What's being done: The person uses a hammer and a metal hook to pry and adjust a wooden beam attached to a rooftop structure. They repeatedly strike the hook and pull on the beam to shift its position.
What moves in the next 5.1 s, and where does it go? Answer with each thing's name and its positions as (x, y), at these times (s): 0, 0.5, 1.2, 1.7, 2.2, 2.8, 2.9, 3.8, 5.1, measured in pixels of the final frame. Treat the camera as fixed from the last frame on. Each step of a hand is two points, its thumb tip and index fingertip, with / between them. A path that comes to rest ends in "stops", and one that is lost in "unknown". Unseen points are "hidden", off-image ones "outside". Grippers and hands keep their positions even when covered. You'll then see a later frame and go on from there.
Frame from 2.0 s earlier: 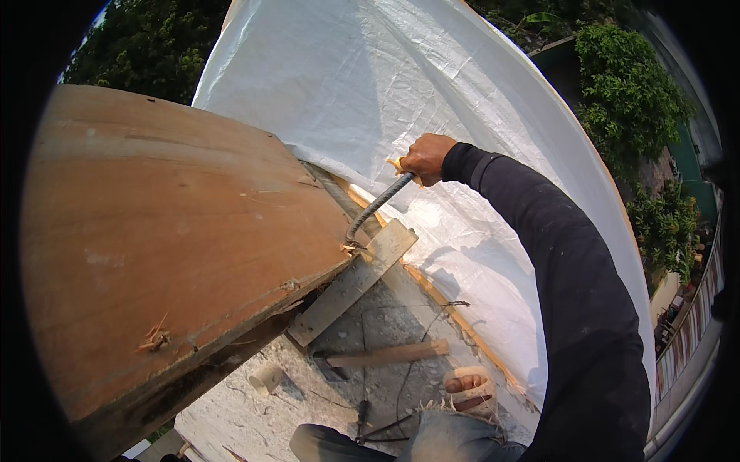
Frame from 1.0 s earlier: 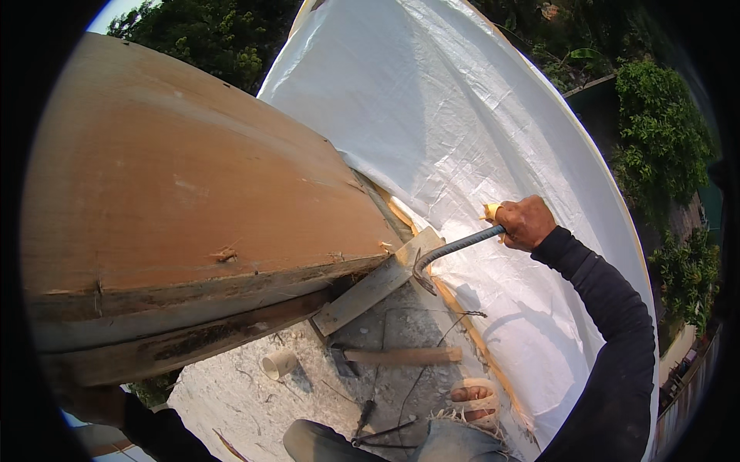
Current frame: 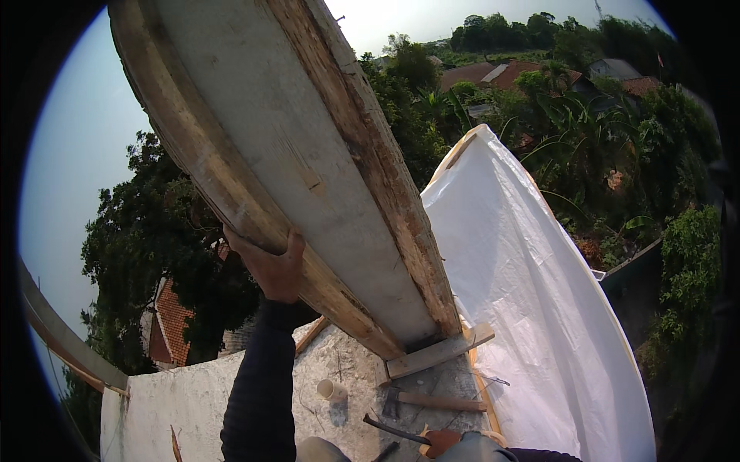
hooked steel pry bar: (402, 433) (363, 450) (363, 421) (376, 428) stops
long-handled steel pincers: outside outside outside outside (245, 398) (212, 414) (213, 423) outside outside
left hand: (295, 232)/(224, 225) (302, 288)/(250, 252) outside outside (238, 414)/(250, 387) (227, 405)/(246, 402) (230, 411)/(249, 405) unknown
right hand: (422, 452)/(428, 447) outside/(393, 459) (389, 454)/(382, 447) outside (313, 411)/(302, 401) outside outside outside unknown

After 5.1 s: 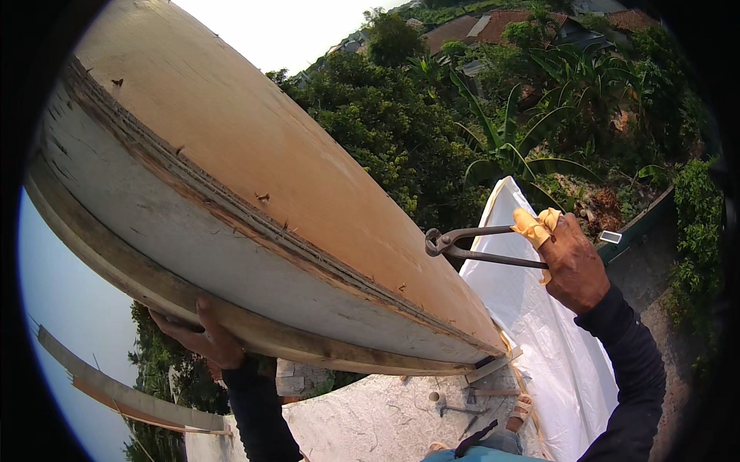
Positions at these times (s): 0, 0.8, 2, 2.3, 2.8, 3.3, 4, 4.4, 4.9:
long-handled steel pincers: (486, 244) (378, 164) (331, 102) (398, 143) (251, 17) (268, 1) outside outside outside
left hand: (195, 299)/(153, 307) (207, 296)/(159, 306) (204, 302)/(158, 308) (213, 297)/(161, 306) (216, 294)/(162, 301) stops
right hand: (551, 258)/(530, 220) (480, 138)/(441, 87) (378, 14)/(345, 3) (483, 101)/(453, 72) outside outside outside outside outside

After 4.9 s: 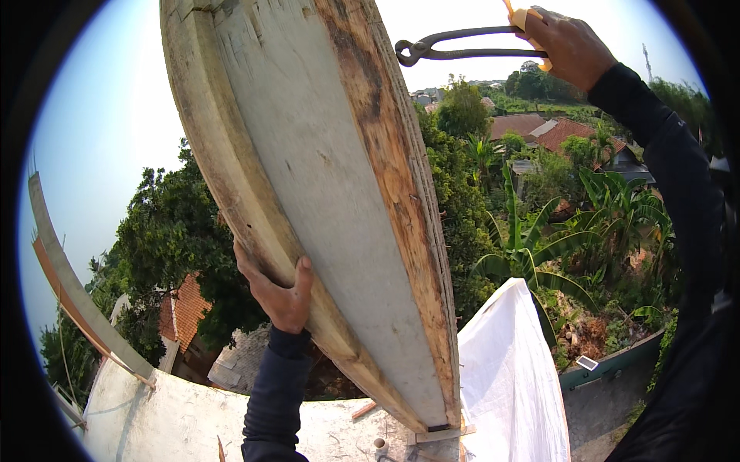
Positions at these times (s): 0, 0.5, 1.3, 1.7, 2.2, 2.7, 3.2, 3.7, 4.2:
long-handled steel pincers: (468, 43) (502, 36) (463, 58) (456, 63) (453, 62) (463, 59) (483, 66) (454, 58) outside
right hand: (539, 52)/(522, 26) (595, 59)/(591, 40) (536, 82)/(512, 42) (522, 82)/(499, 36) (516, 78)/(497, 38) (529, 64)/(525, 43) (573, 77)/(561, 52) (517, 64)/(481, 40) outside

